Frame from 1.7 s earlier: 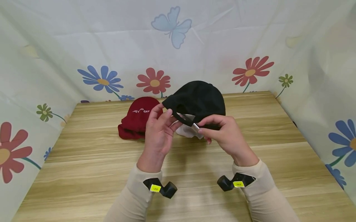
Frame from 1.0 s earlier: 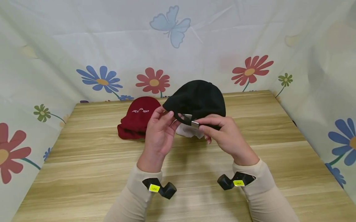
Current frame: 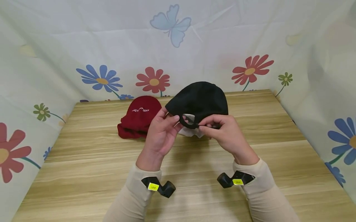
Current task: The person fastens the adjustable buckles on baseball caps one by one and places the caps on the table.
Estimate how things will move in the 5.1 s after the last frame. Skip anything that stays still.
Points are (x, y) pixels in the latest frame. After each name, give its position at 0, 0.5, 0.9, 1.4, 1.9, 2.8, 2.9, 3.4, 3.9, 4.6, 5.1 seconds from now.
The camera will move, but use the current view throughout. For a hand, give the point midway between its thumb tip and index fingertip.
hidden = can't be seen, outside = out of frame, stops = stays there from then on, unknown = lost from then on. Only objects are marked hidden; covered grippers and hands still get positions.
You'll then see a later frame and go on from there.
black baseball cap: (200, 102) (199, 102) (198, 101) (199, 103) (199, 103) (200, 103) (200, 103) (199, 105) (198, 104) (198, 109) (199, 110)
left hand: (174, 109) (170, 107) (172, 108) (174, 110) (176, 110) (179, 111) (180, 111) (182, 113) (177, 113) stops
right hand: (195, 127) (195, 126) (195, 127) (196, 128) (197, 125) (194, 125) (195, 124) (195, 127) (195, 127) (200, 132) (210, 133)

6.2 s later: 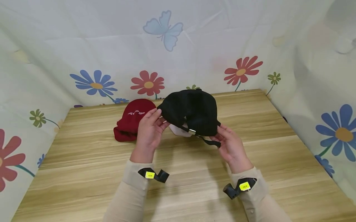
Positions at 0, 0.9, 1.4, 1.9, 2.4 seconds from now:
black baseball cap: (190, 112) (220, 107) (236, 110) (236, 115) hidden
left hand: (158, 107) (192, 111) (213, 116) (217, 122) unknown
right hand: (212, 126) (238, 109) (251, 110) (250, 119) unknown

